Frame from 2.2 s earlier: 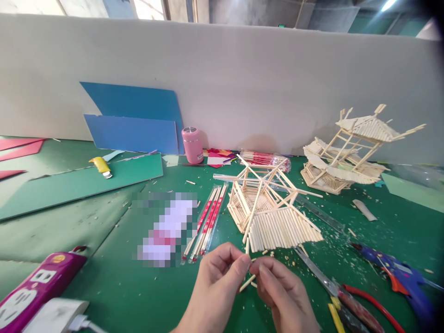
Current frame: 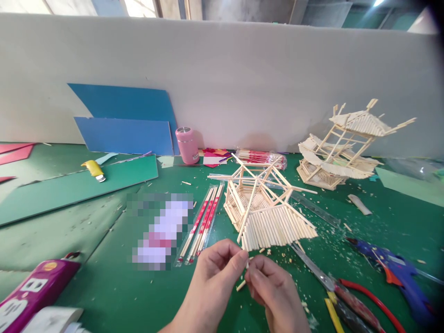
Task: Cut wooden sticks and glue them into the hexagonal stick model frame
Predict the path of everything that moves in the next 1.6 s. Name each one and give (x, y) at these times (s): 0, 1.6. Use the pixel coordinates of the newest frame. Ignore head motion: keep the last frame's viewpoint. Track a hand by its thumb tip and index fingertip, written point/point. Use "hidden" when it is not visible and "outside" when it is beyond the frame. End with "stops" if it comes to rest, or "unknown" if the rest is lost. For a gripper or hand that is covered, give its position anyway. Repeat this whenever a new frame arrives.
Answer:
right hand: (251, 266)/(250, 286) (246, 268)/(241, 285)

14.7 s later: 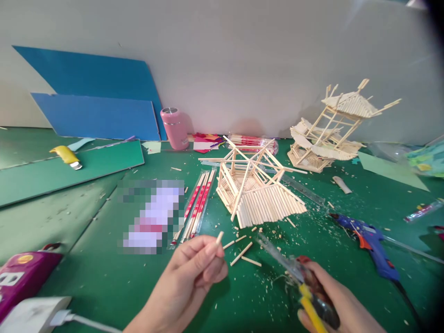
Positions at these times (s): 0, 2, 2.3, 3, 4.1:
short wooden stick: (219, 240) (249, 314) (253, 296) (261, 256) (260, 262)
yellow-handled pliers: (312, 301) (312, 290) stops
red-handled scissors: (300, 269) (313, 264) stops
left hand: (224, 248)/(230, 264) (243, 307)/(238, 323) (245, 284)/(246, 299) (246, 271)/(252, 270) (261, 257)/(258, 270)

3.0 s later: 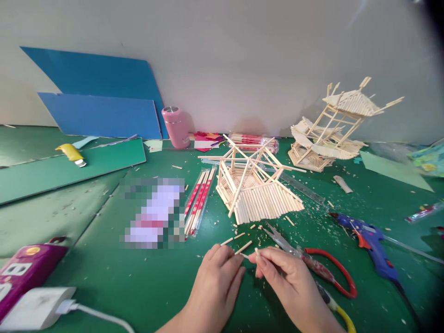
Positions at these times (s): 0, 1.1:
left hand: (243, 267)/(249, 266) (256, 253)/(254, 265)
right hand: (258, 260)/(256, 277) (259, 258)/(253, 249)

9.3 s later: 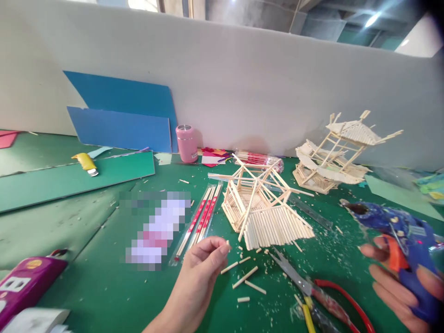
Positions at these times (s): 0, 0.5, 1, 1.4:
short wooden stick: (228, 244) (233, 247) (241, 247) (242, 246)
left hand: (229, 244)/(228, 252) (232, 247)/(231, 257) (241, 248)/(238, 262) (244, 246)/(240, 258)

